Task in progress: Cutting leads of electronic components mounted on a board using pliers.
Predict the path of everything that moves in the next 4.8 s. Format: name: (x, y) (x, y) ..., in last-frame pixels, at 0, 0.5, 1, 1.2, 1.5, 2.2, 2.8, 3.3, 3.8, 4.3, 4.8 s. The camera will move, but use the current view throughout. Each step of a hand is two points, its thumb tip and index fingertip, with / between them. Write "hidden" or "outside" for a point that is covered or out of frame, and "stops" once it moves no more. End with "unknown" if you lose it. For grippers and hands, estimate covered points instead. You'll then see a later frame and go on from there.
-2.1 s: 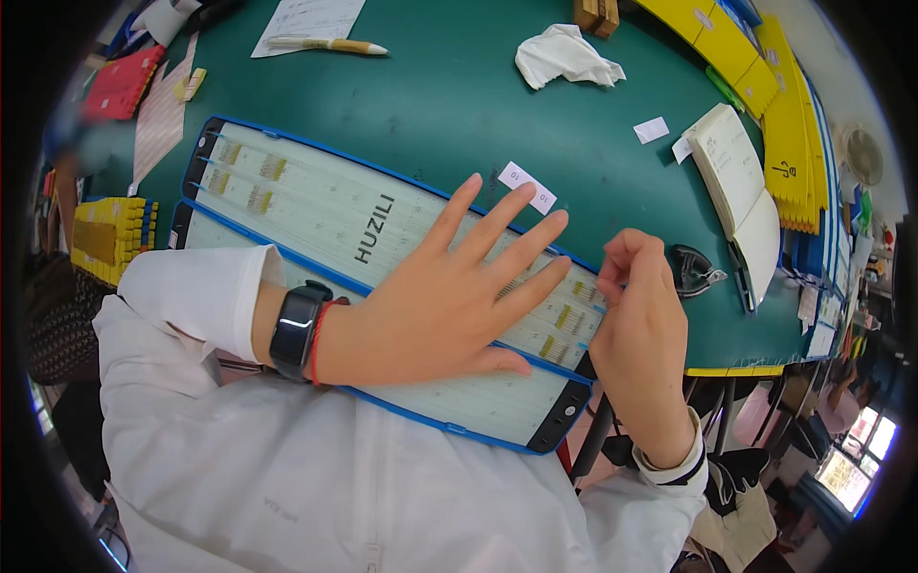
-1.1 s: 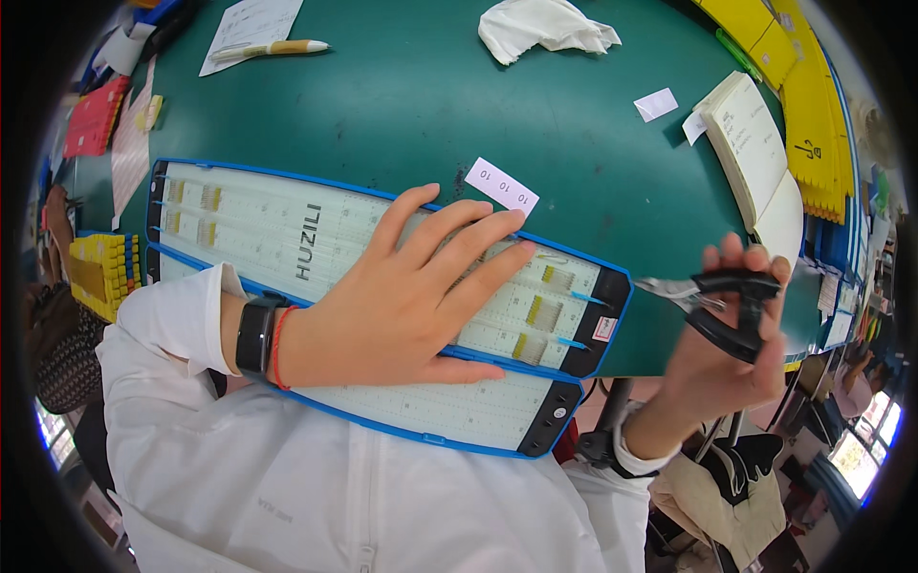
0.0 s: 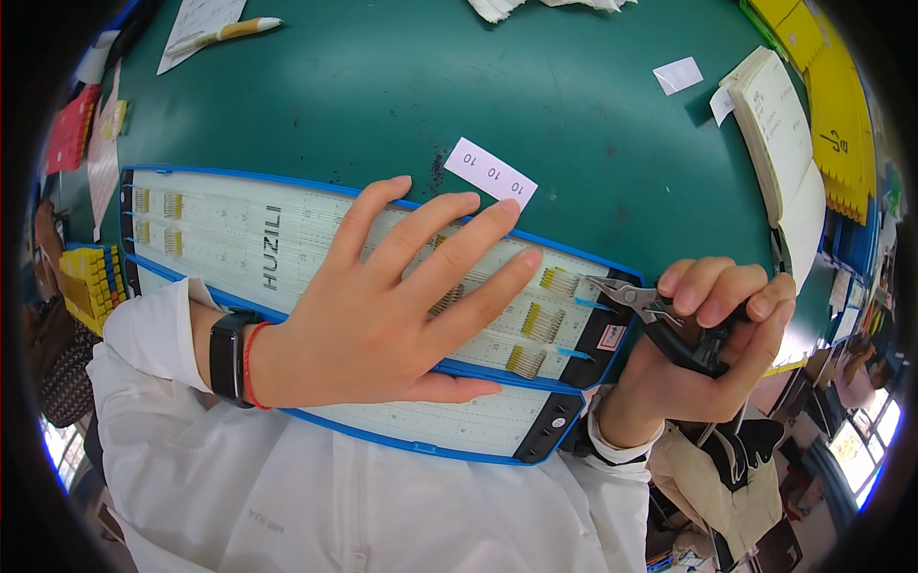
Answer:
black-handled pliers: (668, 318) (665, 318) (660, 312) (658, 316) (660, 315) (658, 316) (660, 324) (655, 326) (684, 306) (708, 289) (708, 289)
right hand: (796, 313)/(759, 307) (795, 315)/(755, 307) (791, 308)/(748, 300) (791, 309)/(748, 302) (789, 313)/(750, 307) (789, 315)/(752, 307) (788, 318)/(754, 310) (785, 316)/(750, 308) (646, 253)/(705, 232) (786, 368)/(802, 363) (792, 346)/(793, 349)

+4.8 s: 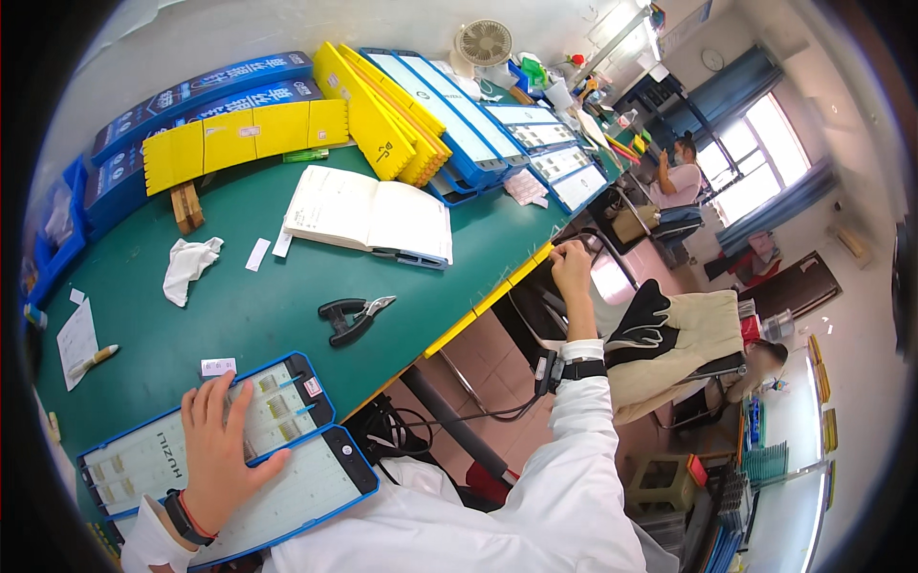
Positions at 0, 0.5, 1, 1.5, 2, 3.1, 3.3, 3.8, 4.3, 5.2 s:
left hand: (271, 455)/(242, 390) (271, 459)/(242, 389) outside/(216, 556) (179, 507)/(186, 503) (160, 485)/(165, 481) (130, 477)/(101, 468) (131, 477)/(102, 468) (131, 477)/(102, 469) (133, 477)/(102, 471) (125, 482)/(106, 466)
right hand: (552, 254)/(556, 254) (476, 328)/(468, 329) (230, 306)/(224, 303) (281, 229)/(251, 207) (217, 422)/(195, 427) (108, 436)/(117, 430) (111, 435)/(117, 431) (115, 441)/(110, 436) (115, 443)/(110, 438) (161, 265)/(152, 249)

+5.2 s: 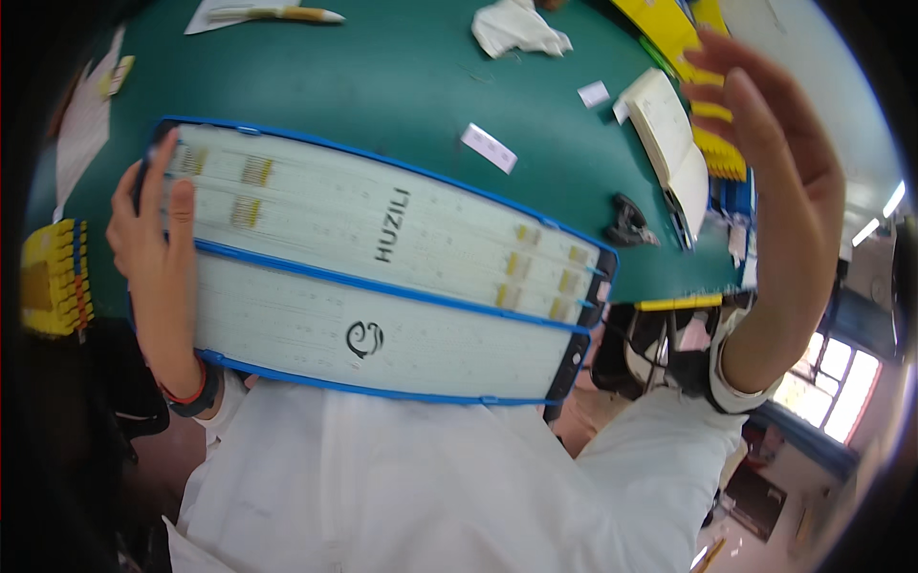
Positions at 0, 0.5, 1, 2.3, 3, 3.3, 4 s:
black-handled pliers: (628, 223) (628, 223) hidden (626, 225) (600, 223) (598, 224) (592, 224)
thin fishing line with small hooks: hidden hidden (560, 175) (520, 64) stops
left hand: (188, 185)/(170, 150) (191, 186)/(174, 152) (185, 188)/(161, 138) (474, 308)/(488, 201) (482, 311)/(488, 209) (480, 314)/(487, 209) unknown
right hand: (730, 90)/(705, 48) (492, 77)/(491, 67) (594, 178)/(595, 155) (691, 217)/(673, 196) (675, 186)/(653, 204) (668, 187)/(651, 205) (661, 186)/(647, 205)

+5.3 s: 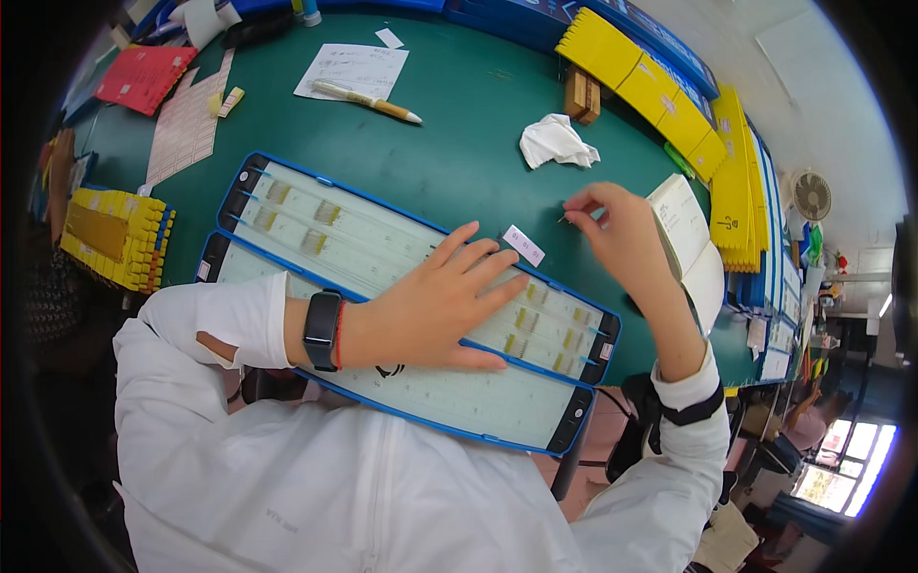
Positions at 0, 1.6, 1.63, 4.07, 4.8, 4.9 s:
black-handled pliers: hidden (658, 310) (662, 308) (626, 340) stops
left hand: (499, 364)/(522, 283) (523, 383)/(554, 306) stops
right hand: (578, 214)/(574, 209) (633, 311)/(659, 275) (636, 310)/(664, 276) (695, 317)/(669, 318) (699, 327)/(671, 326) (700, 324)/(673, 322)

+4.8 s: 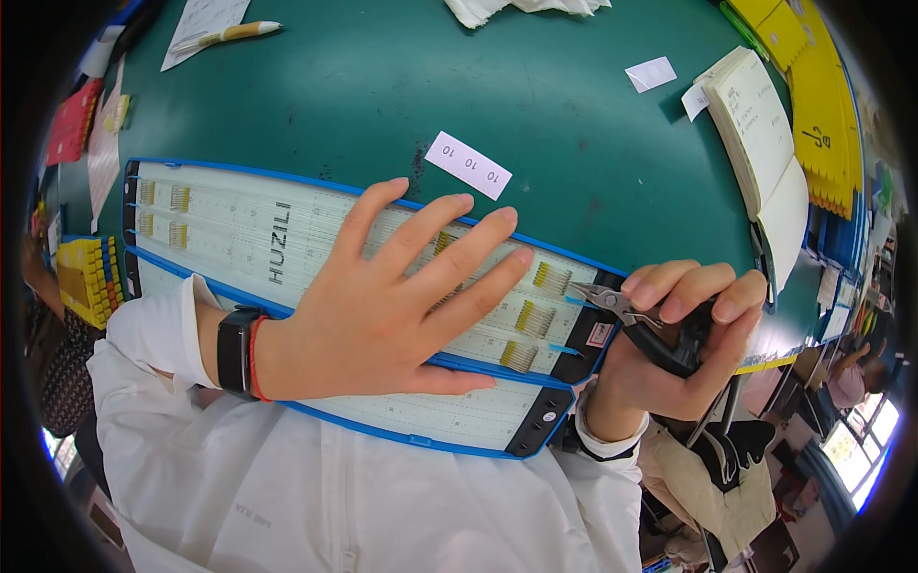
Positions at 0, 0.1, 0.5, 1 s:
black-handled pliers: (648, 321) (650, 316) (649, 327) (677, 271)
left hand: (484, 373)/(510, 263) (485, 370)/(511, 255) (480, 370)/(510, 256) (446, 338)/(492, 241)
right hand: (768, 321)/(723, 309) (771, 315)/(727, 303) (775, 328)/(734, 312) (775, 331)/(790, 322)

